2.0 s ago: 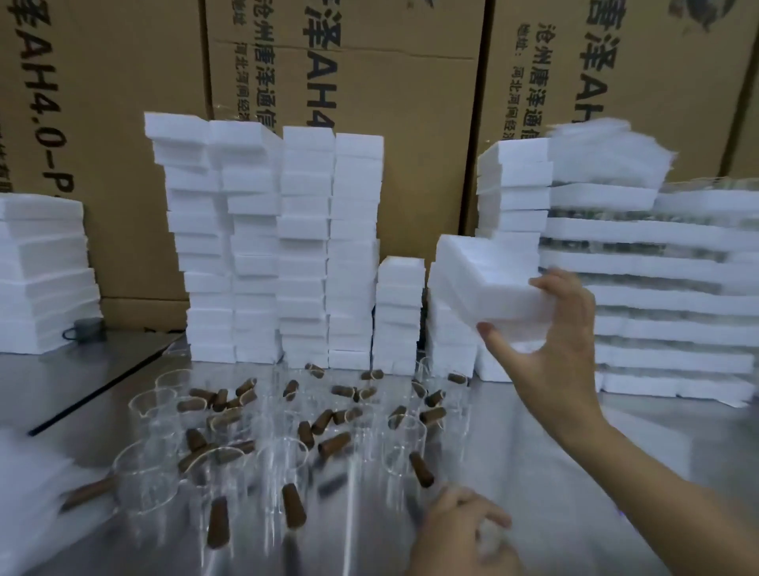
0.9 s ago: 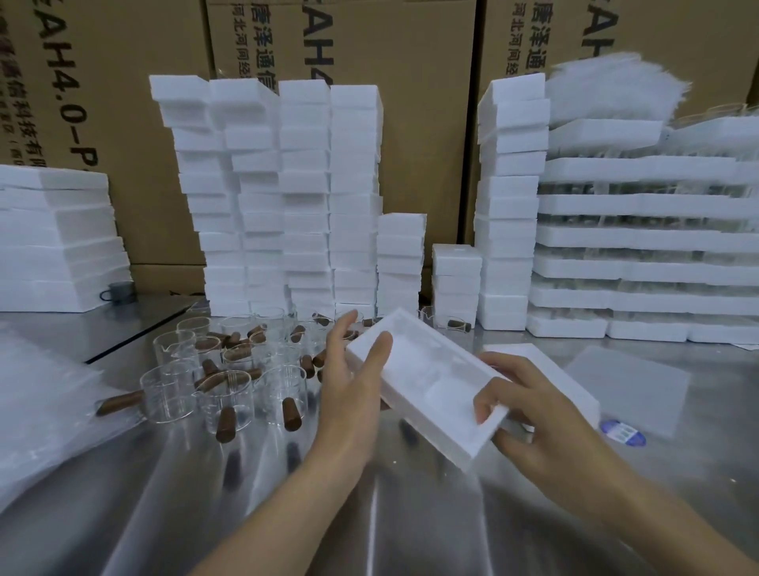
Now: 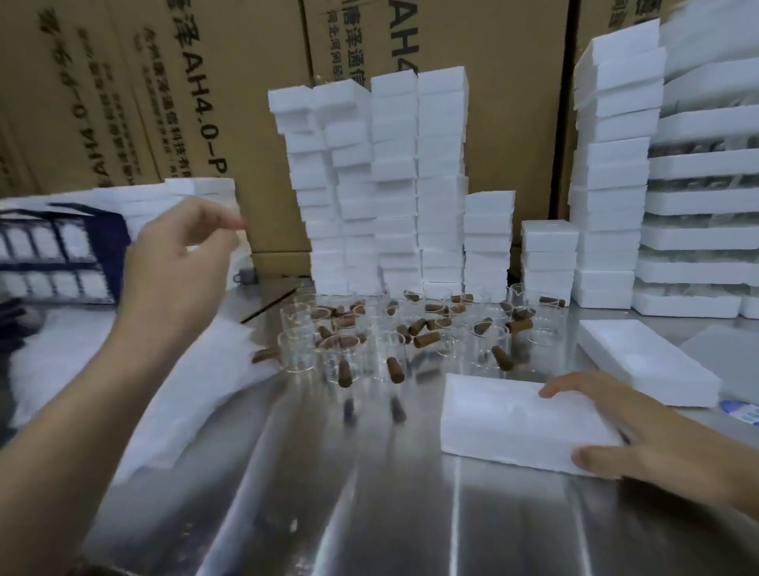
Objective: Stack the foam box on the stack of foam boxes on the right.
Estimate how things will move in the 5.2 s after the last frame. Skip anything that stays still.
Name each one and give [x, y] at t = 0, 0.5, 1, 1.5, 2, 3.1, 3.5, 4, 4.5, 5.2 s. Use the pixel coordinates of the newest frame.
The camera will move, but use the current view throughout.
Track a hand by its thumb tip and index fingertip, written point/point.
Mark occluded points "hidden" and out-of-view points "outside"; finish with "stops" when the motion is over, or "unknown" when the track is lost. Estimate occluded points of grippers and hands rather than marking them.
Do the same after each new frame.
white foam box base: [528, 424] [521, 422] [522, 420] [520, 418] [553, 429] [564, 408] stops
clear bubble wrap bag: hidden [149, 375] [153, 364] [195, 242] [576, 410] [517, 349] [516, 355] [524, 366] [504, 390] [469, 339]
left hand: [230, 229]/[251, 217] [166, 332]/[147, 322] [150, 332]/[124, 340] [177, 214]/[175, 235] [562, 362]/[526, 382] [443, 297]/[436, 280] [455, 300]/[458, 318] [538, 322]/[515, 331] [544, 338]/[528, 368] [416, 288]/[420, 321]
right hand: [582, 462]/[543, 380] [551, 441]/[545, 384] [551, 442]/[539, 380] [558, 445]/[536, 380] [572, 450]/[551, 406] [584, 354]/[581, 358] [585, 352]/[593, 369] [564, 361]/[568, 382] [540, 381]/[550, 399] [579, 357]/[577, 366]

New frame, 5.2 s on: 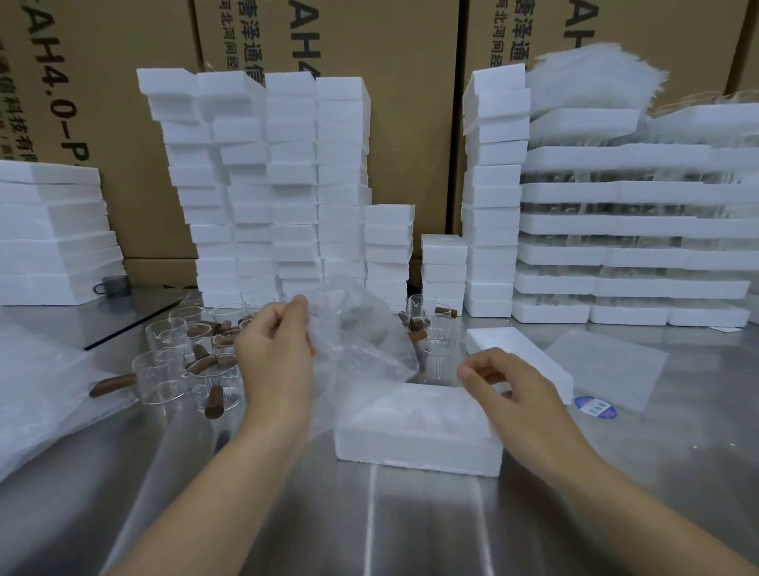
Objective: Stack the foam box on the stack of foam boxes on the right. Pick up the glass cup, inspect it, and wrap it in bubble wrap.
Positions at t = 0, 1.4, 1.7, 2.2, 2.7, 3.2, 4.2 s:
clear bubble wrap bag: [356, 354] [361, 358] [370, 366] [356, 355] [362, 392] [393, 437] [393, 437]
glass cup with wooden handle: [440, 360] [433, 352] [437, 342] [432, 352] [448, 290] [419, 270] [394, 299]
left hand: [299, 299]/[300, 336] [333, 299]/[328, 337] [337, 307]/[336, 340] [313, 303]/[311, 336] [367, 315]/[361, 344] [419, 340]/[376, 252] [402, 330]/[366, 263]
right hand: [461, 366]/[460, 375] [466, 354]/[464, 348] [486, 311]/[488, 310] [437, 358]/[454, 353] [484, 302]/[474, 323] [454, 290]/[432, 324] [446, 309]/[440, 282]

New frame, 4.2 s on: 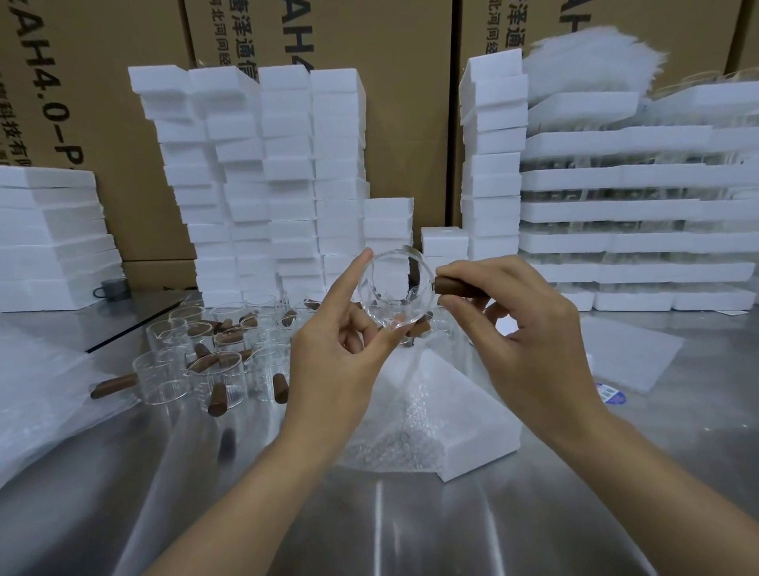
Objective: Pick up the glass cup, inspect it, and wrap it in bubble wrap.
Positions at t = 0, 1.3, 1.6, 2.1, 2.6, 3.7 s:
clear bubble wrap bag: [397, 422] [397, 422] [397, 422] [397, 422] [397, 422] [389, 439]
glass cup with wooden handle: [397, 287] [414, 283] [424, 287] [421, 293] [409, 299] [461, 263]
left hand: [406, 320]/[367, 251] [382, 288]/[429, 329] [390, 291]/[422, 316] [385, 296]/[422, 325] [381, 293]/[430, 336] [417, 369]/[395, 383]
right hand: [451, 296]/[443, 269] [422, 313]/[443, 255] [418, 324]/[448, 248] [418, 332]/[445, 259] [417, 339]/[438, 278] [473, 285]/[461, 314]

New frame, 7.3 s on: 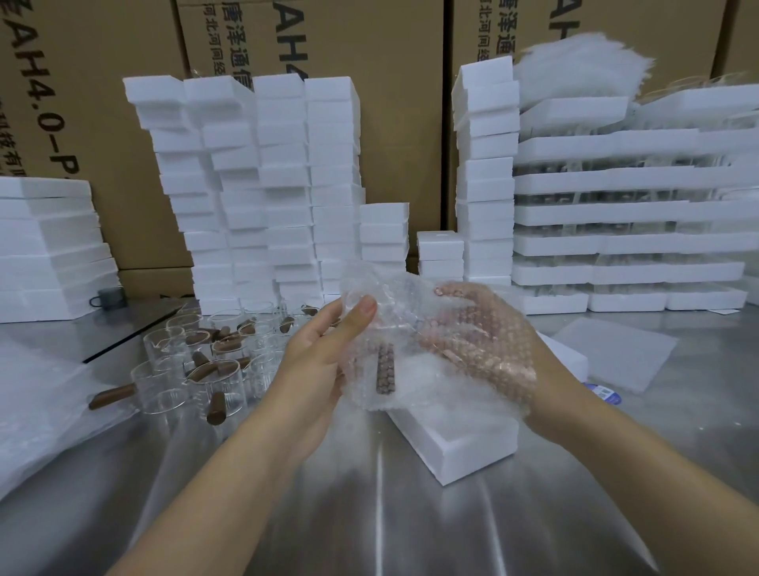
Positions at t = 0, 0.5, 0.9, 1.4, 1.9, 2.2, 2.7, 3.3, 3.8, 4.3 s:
clear bubble wrap bag: [427, 344] [413, 347] [427, 347] [415, 339] [407, 351] [395, 364] [399, 347] [373, 350] [384, 373] [376, 355]
glass cup with wooden handle: [397, 323] [389, 325] [406, 336] [403, 336] [398, 344] [389, 353] [389, 340] [373, 337] [387, 355] [377, 338]
left hand: [370, 296]/[361, 288] [358, 296]/[354, 290] [392, 312]/[384, 296] [390, 314]/[399, 314] [381, 306]/[417, 322] [383, 318]/[416, 341] [385, 309]/[397, 321] [361, 306]/[405, 323] [389, 318]/[423, 345] [373, 307]/[413, 335]
right hand: [451, 358]/[454, 365] [420, 340]/[474, 251] [446, 337]/[440, 318] [417, 334]/[417, 313] [422, 353]/[433, 335] [422, 370]/[392, 350] [398, 355]/[416, 320] [399, 362]/[383, 339] [407, 371]/[397, 360] [399, 367]/[389, 350]

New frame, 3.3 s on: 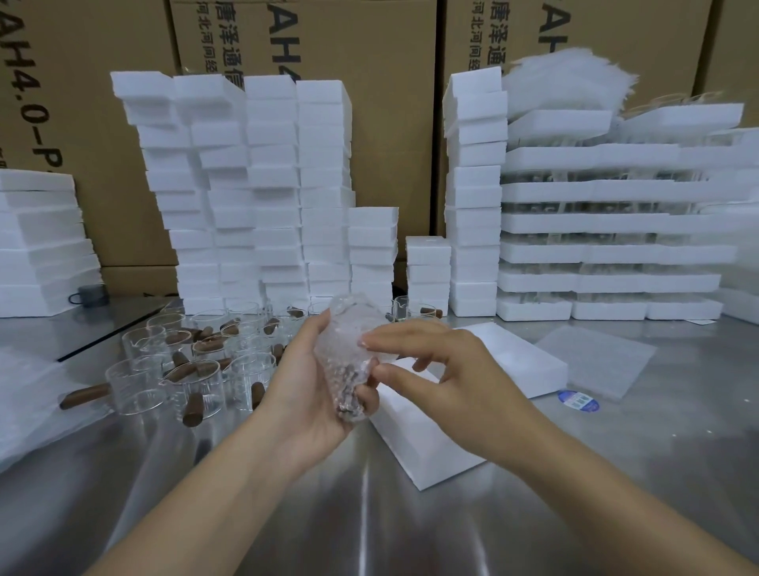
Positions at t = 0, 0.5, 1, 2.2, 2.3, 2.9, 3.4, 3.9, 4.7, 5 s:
white foam box base: [427, 428] [427, 428] [427, 428] [427, 428] [427, 428] [427, 428] [427, 428] [427, 428] [414, 417] [399, 436]
clear bubble wrap bag: [353, 353] [363, 376] [354, 358] [350, 380] [371, 407] [352, 381] [404, 351] [390, 360] [427, 333] [423, 352]
glass cup with wooden handle: [353, 340] [366, 358] [355, 341] [358, 366] [372, 388] [356, 364] [392, 338] [375, 352] [416, 328] [415, 342]
left hand: [343, 308]/[387, 327] [371, 321]/[404, 349] [355, 310]/[393, 339] [380, 318]/[414, 370] [395, 326]/[428, 361] [366, 308]/[407, 347] [357, 306]/[394, 306] [393, 337]/[381, 302] [416, 429]/[412, 396] [410, 435]/[393, 362]
right hand: [379, 365]/[363, 342] [387, 375]/[377, 364] [378, 371]/[369, 353] [381, 357]/[383, 333] [388, 362]/[389, 344] [383, 362]/[368, 351] [403, 329]/[407, 319] [399, 353]/[397, 334] [432, 331]/[440, 328] [420, 344]/[430, 337]

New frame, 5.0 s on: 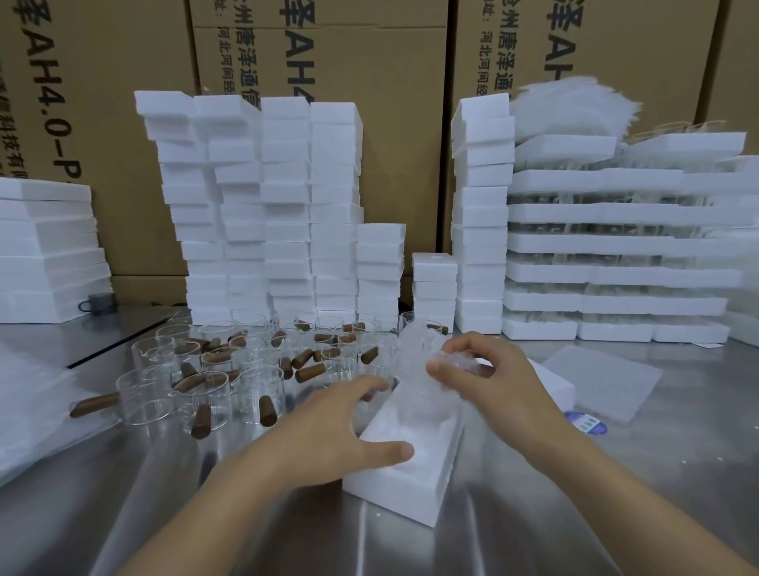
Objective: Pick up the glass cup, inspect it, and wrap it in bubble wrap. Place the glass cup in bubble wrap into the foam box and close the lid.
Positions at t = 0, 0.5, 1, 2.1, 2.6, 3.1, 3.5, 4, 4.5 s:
white foam box base: [407, 455] [403, 445] [421, 450] [429, 457] [429, 457] [429, 457] [429, 457] [426, 456] [382, 382]
white foam box lid: [548, 384] [548, 384] [548, 384] [448, 316] [433, 375] [429, 404] [432, 415] [429, 413] [389, 347]
clear bubble wrap bag: [433, 371] [430, 360] [406, 404] [410, 424] [410, 424] hidden hidden hidden hidden
glass cup with wooden handle: [425, 360] [420, 358] [396, 402] [398, 424] [398, 424] hidden hidden hidden hidden
left hand: [418, 453]/[400, 378] [403, 466]/[387, 383] [398, 477]/[388, 368] [397, 369]/[366, 309] [362, 341]/[361, 346] [367, 364]/[360, 377] [372, 374]/[364, 383] [374, 367]/[371, 399] [332, 331]/[344, 348]
right hand: [429, 362]/[438, 355] [430, 365]/[440, 354] [411, 423]/[416, 402] [498, 325]/[484, 333] [477, 326]/[462, 343] [459, 358]/[459, 386] [456, 369]/[477, 398] [461, 370]/[453, 405] [462, 323]/[445, 304]

